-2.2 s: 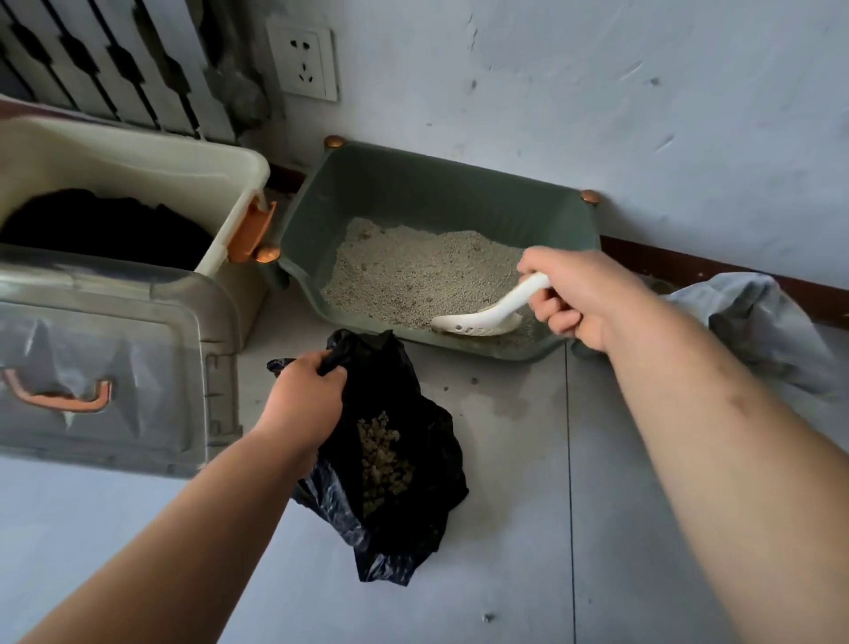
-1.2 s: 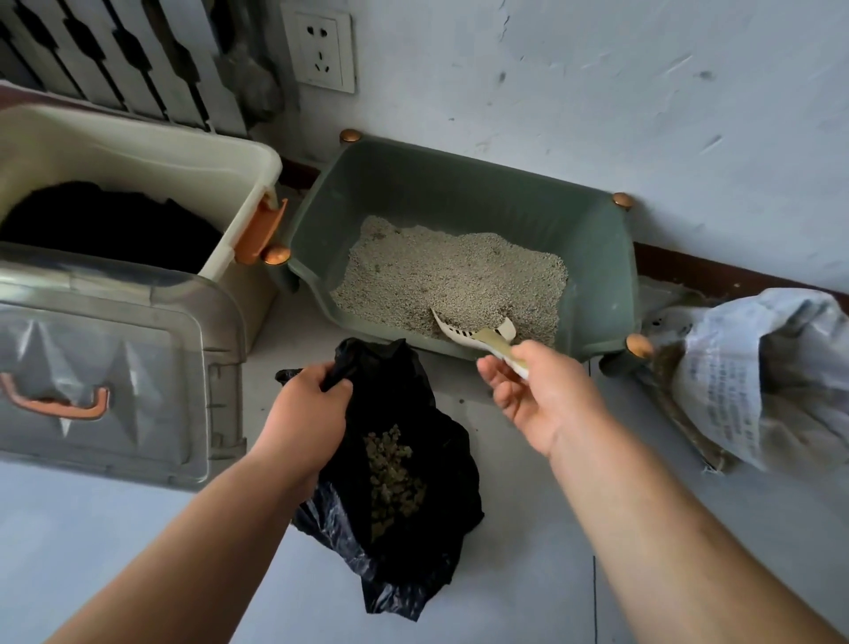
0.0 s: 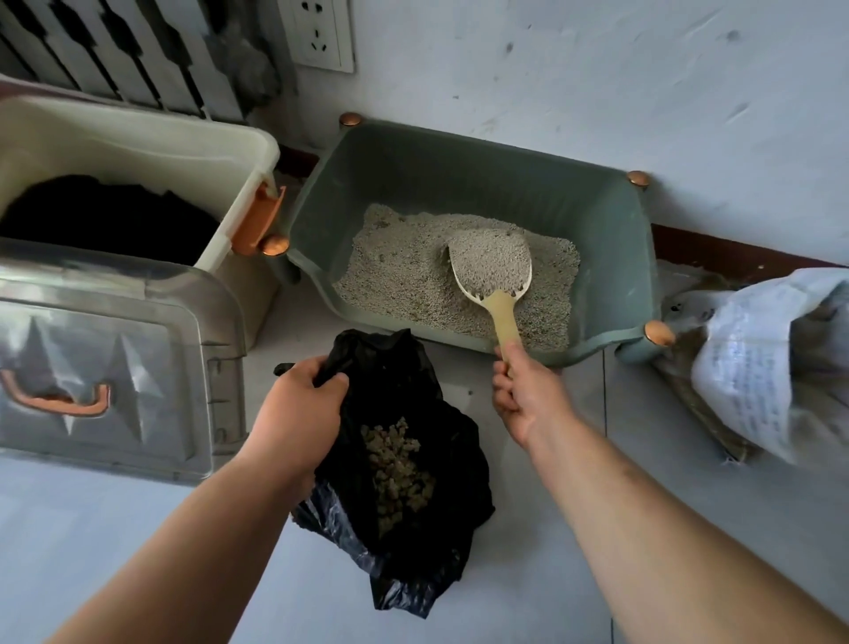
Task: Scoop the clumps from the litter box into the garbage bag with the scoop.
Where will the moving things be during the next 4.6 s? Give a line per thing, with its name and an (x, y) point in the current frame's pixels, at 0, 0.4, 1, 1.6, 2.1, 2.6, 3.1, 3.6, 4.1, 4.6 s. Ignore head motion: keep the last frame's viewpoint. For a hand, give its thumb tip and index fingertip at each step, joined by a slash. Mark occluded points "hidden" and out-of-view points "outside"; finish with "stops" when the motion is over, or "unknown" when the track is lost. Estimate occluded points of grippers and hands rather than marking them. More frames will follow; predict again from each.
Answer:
cream slotted litter scoop: (497, 292) (514, 300) (504, 301) (504, 315) (489, 279) (496, 266) (510, 279) (512, 295) (512, 315) (467, 369)
left hand: (342, 372)/(353, 357) (345, 377)/(356, 363) (345, 378)/(355, 363) (344, 377)/(355, 363) (343, 368)/(354, 355) (342, 373)/(352, 359) (345, 375)/(354, 360) (347, 378)/(360, 364) (346, 378)/(357, 364) (314, 378)/(332, 372)
right hand: (504, 341)/(496, 350) (520, 350)/(512, 360) (516, 347)/(506, 357) (517, 356)/(511, 366) (491, 294)/(491, 301) (497, 308)/(492, 311) (515, 330)/(511, 333) (525, 351)/(521, 356) (531, 367)/(523, 373) (524, 449)/(517, 452)

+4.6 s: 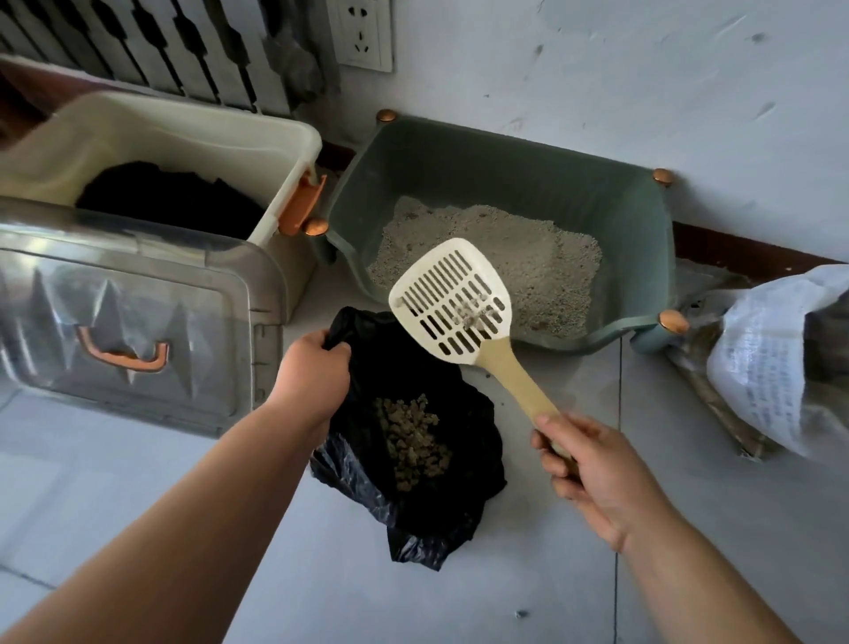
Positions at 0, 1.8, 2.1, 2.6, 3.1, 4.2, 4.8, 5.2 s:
cream slotted litter scoop: (486, 345) (445, 251) (470, 249) (492, 257) (508, 281) (480, 333) (446, 273) (412, 262)
black garbage bag: (411, 438) (402, 425) (404, 426) (410, 431) (412, 434) (405, 436) (402, 431) (400, 424)
left hand: (346, 346)/(363, 341) (341, 336)/(355, 328) (343, 336)/(357, 327) (350, 338)/(365, 328) (355, 342)/(371, 332) (328, 348)/(343, 340) (331, 341)/(350, 334) (332, 337)/(348, 326)
right hand: (536, 420)/(529, 423) (454, 266)/(450, 284) (489, 286)/(482, 295) (514, 299)/(507, 304) (530, 320)/(525, 324) (538, 395)/(531, 375) (492, 266)/(490, 276) (428, 293)/(419, 296)

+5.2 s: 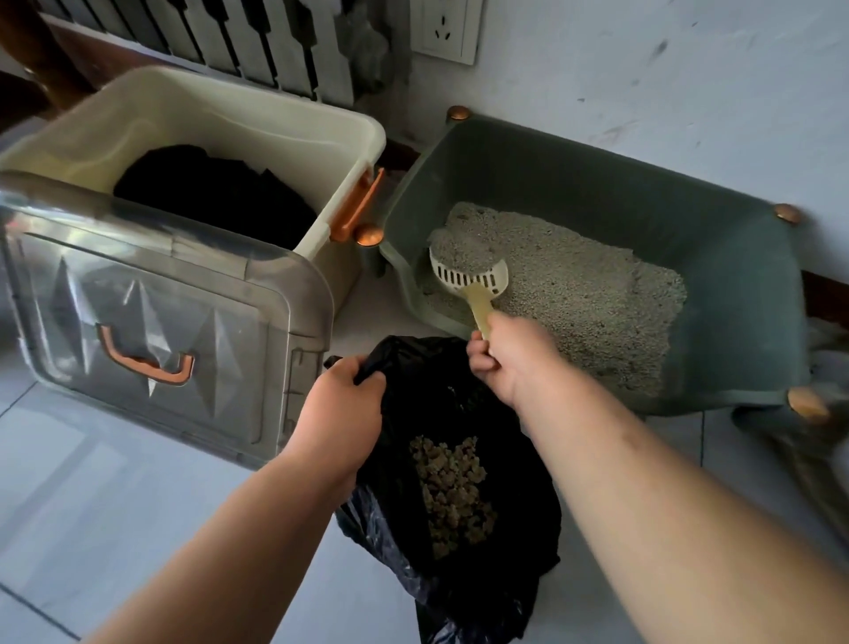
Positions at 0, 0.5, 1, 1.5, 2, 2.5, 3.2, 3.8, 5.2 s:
cream slotted litter scoop: (475, 287) (465, 254) (501, 258) (555, 288) (571, 323) (547, 394) (564, 369) (493, 288) (505, 302)
black garbage bag: (451, 489) (442, 479) (446, 479) (457, 491) (464, 501) (460, 506) stops
left hand: (380, 372)/(398, 359) (367, 383)/(382, 373) (370, 376)/(383, 362) (387, 377)/(401, 360) (404, 383)/(417, 369) (382, 380)/(399, 374) (372, 383)/(389, 372) (361, 389)/(379, 376) (374, 388)/(390, 373)
right hand: (489, 323)/(479, 327) (445, 283)/(437, 284) (490, 307)/(484, 296) (551, 352)/(544, 336) (580, 384)/(576, 372) (597, 487)/(587, 455) (616, 446)/(607, 424) (539, 321)/(525, 320) (553, 359)/(545, 345)

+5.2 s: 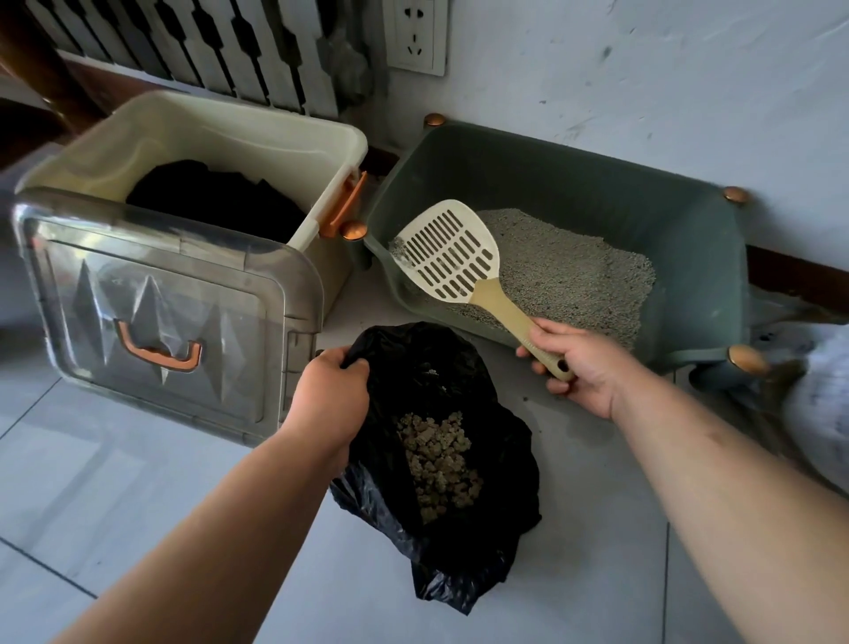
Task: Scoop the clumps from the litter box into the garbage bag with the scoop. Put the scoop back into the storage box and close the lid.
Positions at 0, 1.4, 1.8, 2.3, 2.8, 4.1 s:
cream slotted litter scoop: (480, 285) (586, 371) (635, 292) (634, 319) (615, 321) (442, 307)
left hand: (362, 362)/(377, 351) (387, 360)/(401, 352) (393, 365)/(404, 353) (400, 364)/(410, 353) (408, 361)/(410, 336) (248, 376)/(253, 340)
right hand: (525, 334)/(518, 322) (620, 448)/(602, 446) (636, 353)/(632, 342) (646, 367)/(635, 358) (616, 449)/(639, 380) (507, 395)/(477, 367)

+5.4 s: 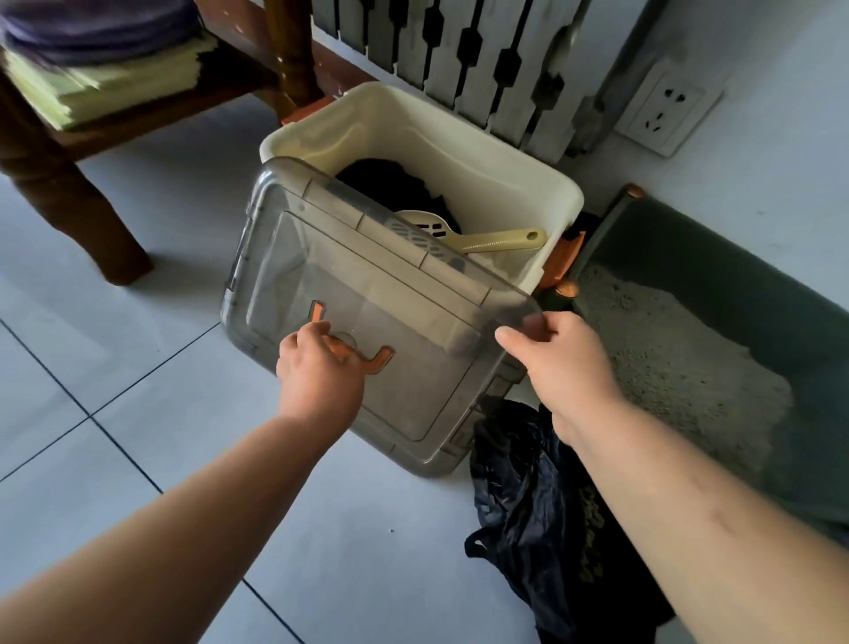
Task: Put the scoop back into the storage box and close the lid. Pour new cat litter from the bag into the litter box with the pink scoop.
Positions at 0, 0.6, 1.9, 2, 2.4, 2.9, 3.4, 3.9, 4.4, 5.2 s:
clear lid with orange handle: (371, 316) (412, 211) (407, 176) stops
left hand: (336, 342)/(320, 321) (333, 260)/(330, 285) (488, 297)/(492, 320) (554, 341)/(542, 361) (782, 493)/(748, 445) outside outside outside outside outside
right hand: (497, 323)/(518, 319) (581, 183)/(578, 185) (624, 232)/(615, 233) (655, 285)/(640, 290) (804, 462)/(789, 466) outside outside outside outside outside

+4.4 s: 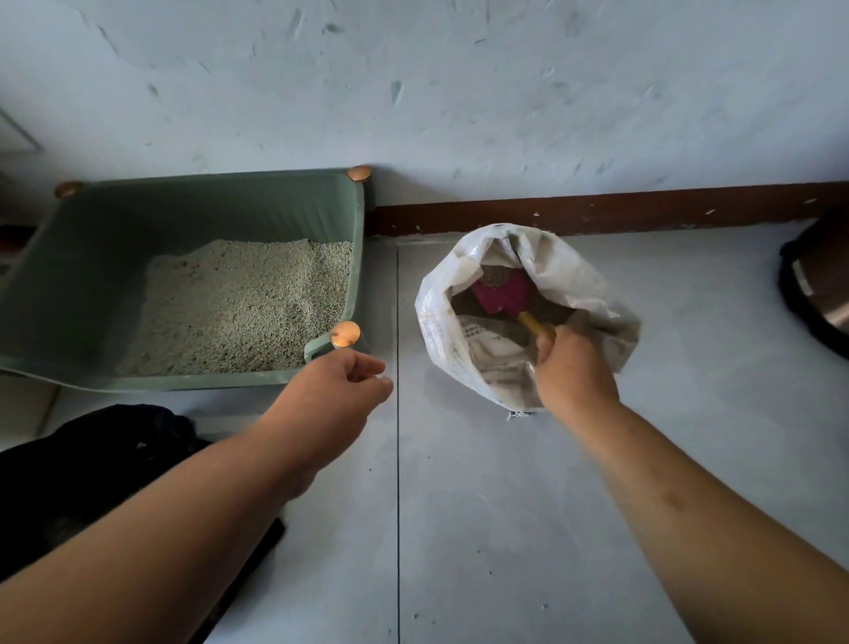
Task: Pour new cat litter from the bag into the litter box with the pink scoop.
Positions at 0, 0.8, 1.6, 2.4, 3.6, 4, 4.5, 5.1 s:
pink scoop with wooden handle: (513, 305) (534, 355) (498, 359) (260, 309) (220, 317) (185, 316) (147, 316) (206, 307)
left hand: (386, 374)/(387, 362) (405, 362)/(404, 347) (353, 379)/(358, 363) (172, 421)/(177, 410) (60, 404)/(74, 391) (42, 423)/(55, 409) (48, 410)/(61, 397) (89, 402)/(102, 390)
right hand: (545, 335)/(550, 341) (598, 408)/(591, 401) (589, 421)/(574, 400) (321, 303)/(336, 310) (235, 297)/(242, 298) (203, 310)/(208, 323) (183, 323)/(175, 317) (253, 303)/(206, 299)

